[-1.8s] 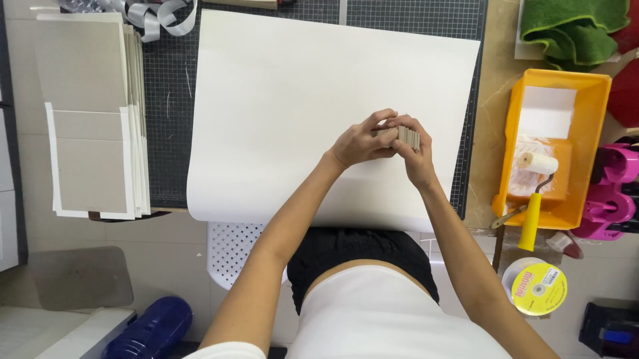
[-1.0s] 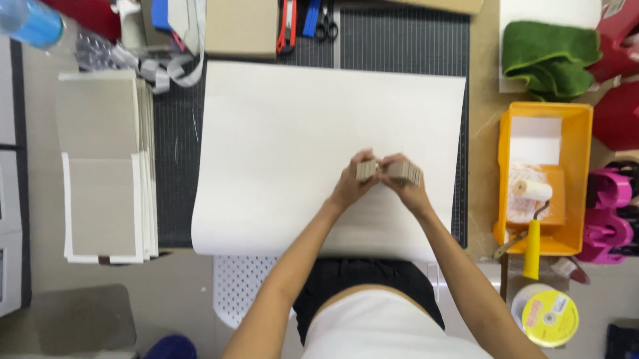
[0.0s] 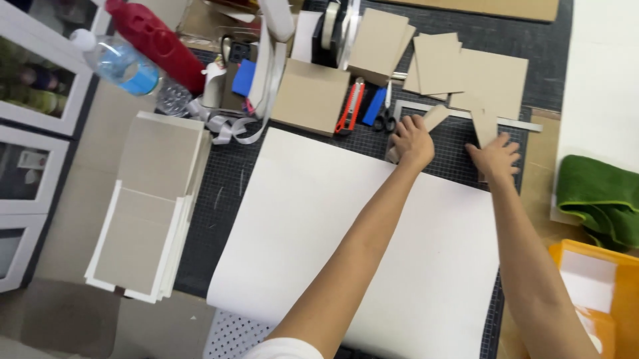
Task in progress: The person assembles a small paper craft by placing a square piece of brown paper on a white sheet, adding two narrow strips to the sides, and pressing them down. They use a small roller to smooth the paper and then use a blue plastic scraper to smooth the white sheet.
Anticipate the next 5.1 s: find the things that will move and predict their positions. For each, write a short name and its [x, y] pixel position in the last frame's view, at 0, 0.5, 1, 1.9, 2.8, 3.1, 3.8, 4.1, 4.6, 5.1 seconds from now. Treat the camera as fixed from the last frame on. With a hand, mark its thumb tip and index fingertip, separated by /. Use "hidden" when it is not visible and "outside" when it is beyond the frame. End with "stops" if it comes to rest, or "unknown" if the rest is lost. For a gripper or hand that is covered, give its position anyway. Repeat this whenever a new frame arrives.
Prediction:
loose stack of cardboard strips: [485, 135] [479, 150] stops
square brown cardboard piece: [310, 95] [310, 95] [310, 95] [314, 122] [320, 215] stops
narrow cardboard strip: hidden hidden hidden hidden hidden hidden [431, 124] [426, 137] [344, 253] [267, 231]
narrow cardboard strip: hidden hidden hidden hidden hidden hidden [434, 125] [428, 137] [345, 254] [267, 231]
large white paper sheet: [364, 254] [364, 254] [364, 254] [364, 254] [369, 275] [368, 281] stops
left hand: [424, 133]/[415, 119] [307, 112]/[274, 96] [316, 120]/[288, 101] [283, 134]/[275, 122] [280, 255]/[264, 231] [277, 253]/[262, 230] [278, 252]/[264, 229] [276, 252]/[262, 230] [338, 282]/[334, 249] [277, 241]/[276, 234]
right hand: [469, 146]/[507, 135] [408, 250]/[424, 236] [384, 263]/[389, 251] [336, 144]/[344, 127] [425, 231]/[442, 220] [411, 130]/[430, 139] [415, 133]/[425, 139] [415, 136]/[434, 139] [335, 262]/[346, 248] [350, 216]/[371, 209]

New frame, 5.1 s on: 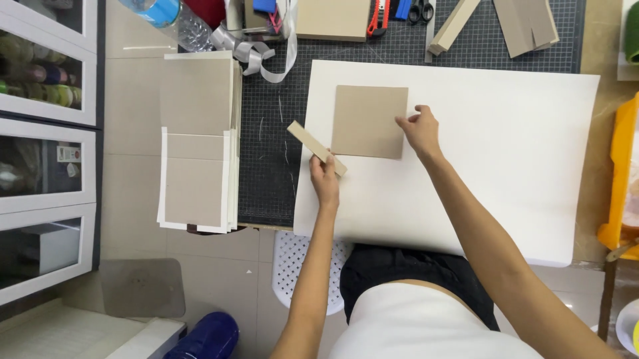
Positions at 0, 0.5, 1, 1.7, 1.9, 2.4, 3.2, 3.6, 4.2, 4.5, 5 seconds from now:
square brown cardboard piece: [369, 122] [371, 126] [370, 125] [370, 125] [370, 125] [370, 125] [371, 124] [371, 125] [372, 130] [370, 114] [358, 104]
narrow cardboard strip: [316, 149] [305, 148] [354, 148] [330, 124] [329, 124] [328, 124] [330, 123] [329, 123] [340, 124] [328, 113] [305, 116]
narrow cardboard strip: [316, 149] [305, 148] [366, 147] [412, 128] [412, 128] [410, 127] [412, 127] [412, 128] [408, 128] [411, 114] [418, 113]
left hand: [329, 156]/[326, 150] [311, 158]/[311, 149] [374, 166]/[363, 158] [335, 139]/[322, 120] [340, 159]/[333, 135] [337, 158]/[333, 139] [337, 159]/[335, 139] [336, 160]/[335, 140] [337, 137]/[331, 127] [334, 120]/[330, 112] [310, 126]/[317, 122]
right hand: [398, 118]/[418, 108] [409, 135]/[397, 133] [366, 152]/[373, 145] [411, 131]/[420, 121] [412, 131]/[419, 121] [411, 130]/[419, 121] [413, 129]/[420, 123] [414, 130]/[420, 124] [411, 133]/[413, 125] [406, 128]/[412, 112] [413, 116]/[406, 120]

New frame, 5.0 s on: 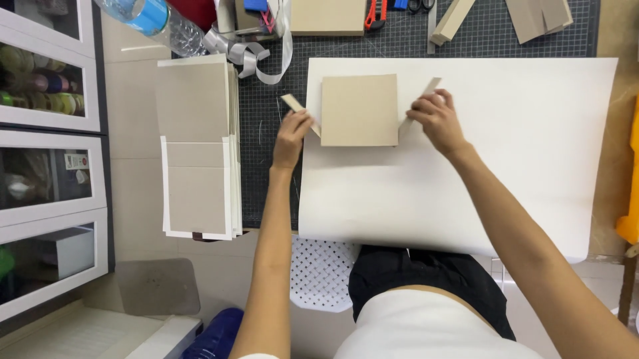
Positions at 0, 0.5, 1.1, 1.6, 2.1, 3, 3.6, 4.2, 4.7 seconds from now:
narrow cardboard strip: [303, 116] [315, 124] [316, 110] [317, 108] stops
narrow cardboard strip: [419, 107] [414, 93] [407, 94] [407, 94] [405, 96] [394, 95] stops
left hand: [308, 125]/[315, 121] [311, 127]/[317, 118] [315, 108]/[307, 94] [329, 139]/[322, 116] [326, 140]/[322, 117] [320, 137]/[317, 112] stops
right hand: [415, 110]/[408, 114] [411, 99]/[417, 96] [398, 115]/[406, 98] [395, 112]/[403, 101] [393, 111]/[400, 104] [389, 109]/[393, 99] [392, 107]/[398, 99] [385, 105]/[392, 97] [389, 106]/[395, 101]

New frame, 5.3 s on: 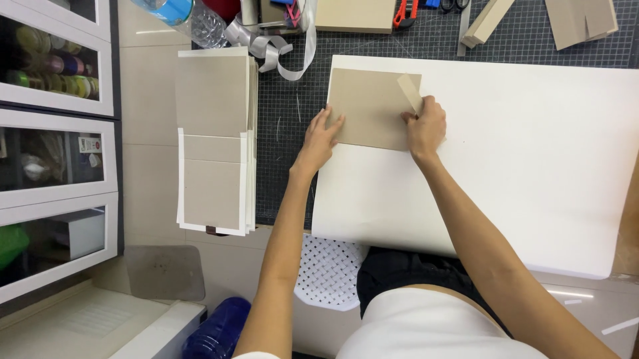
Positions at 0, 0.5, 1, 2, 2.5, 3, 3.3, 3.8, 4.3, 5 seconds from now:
narrow cardboard strip: [413, 100] [426, 110] [422, 110] [424, 112] [421, 116] [418, 112] [424, 112] [418, 115] stops
left hand: [336, 142]/[343, 117] [349, 140]/[344, 116] [350, 140]/[344, 115] [345, 135]/[343, 114] [363, 136]/[343, 117] [365, 137]/[340, 117] [382, 150]/[352, 111] [389, 149]/[366, 100] [350, 148]/[341, 120] [391, 143]/[359, 118]
right hand: [406, 115]/[421, 105] [415, 111]/[442, 96] [415, 110]/[437, 100] [412, 117]/[432, 94] [407, 138]/[428, 110] [411, 138]/[427, 117] [414, 133]/[422, 111] [407, 124]/[424, 110] [408, 124]/[424, 111] [412, 122]/[416, 116]

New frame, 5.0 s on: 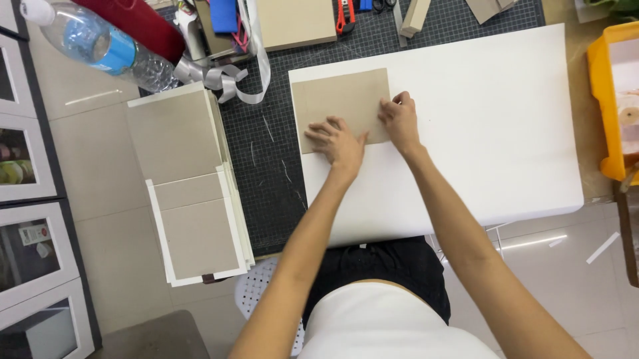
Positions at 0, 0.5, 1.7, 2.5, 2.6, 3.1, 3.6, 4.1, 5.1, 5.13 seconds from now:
small roller with yellow handle: [634, 125] [634, 125] [406, 84] [338, 73] [336, 72] [358, 70] [388, 75] [366, 88] [371, 121] [371, 129]
left hand: [367, 134]/[330, 119] [378, 133]/[331, 118] [379, 134]/[324, 120] [376, 130]/[321, 122] [377, 129]/[321, 121] [377, 129]/[323, 120] [370, 133]/[320, 119] [329, 126]/[311, 116] [319, 139]/[317, 126] [317, 140]/[316, 127]
right hand: [379, 110]/[381, 104] [410, 119]/[409, 99] [425, 86]/[410, 83] [362, 67]/[344, 71] [361, 66]/[341, 70] [381, 70]/[358, 69] [403, 94]/[396, 74] [380, 107]/[378, 91] [383, 143]/[382, 125] [385, 154]/[384, 135]

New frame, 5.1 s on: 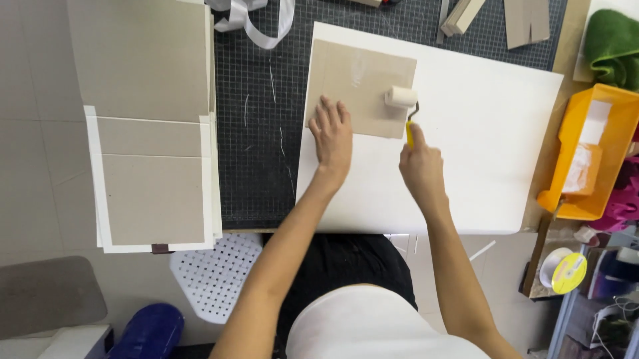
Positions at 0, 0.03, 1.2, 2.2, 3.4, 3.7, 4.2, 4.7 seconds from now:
small roller with yellow handle: [409, 123] [408, 132] [378, 146] [340, 107] [323, 103] [324, 104] [322, 131] [323, 146]
left hand: [338, 120]/[339, 104] [335, 120]/[337, 105] [325, 120]/[329, 110] [325, 129]/[324, 130] [280, 112]/[292, 120] [323, 56]/[335, 64] [324, 62]/[333, 72] [324, 58]/[336, 73]
right hand: [406, 146]/[410, 126] [405, 158]/[408, 138] [378, 174]/[381, 151] [339, 134]/[338, 105] [318, 140]/[320, 113] [319, 144]/[324, 104] [317, 172]/[323, 130] [322, 188]/[323, 150]

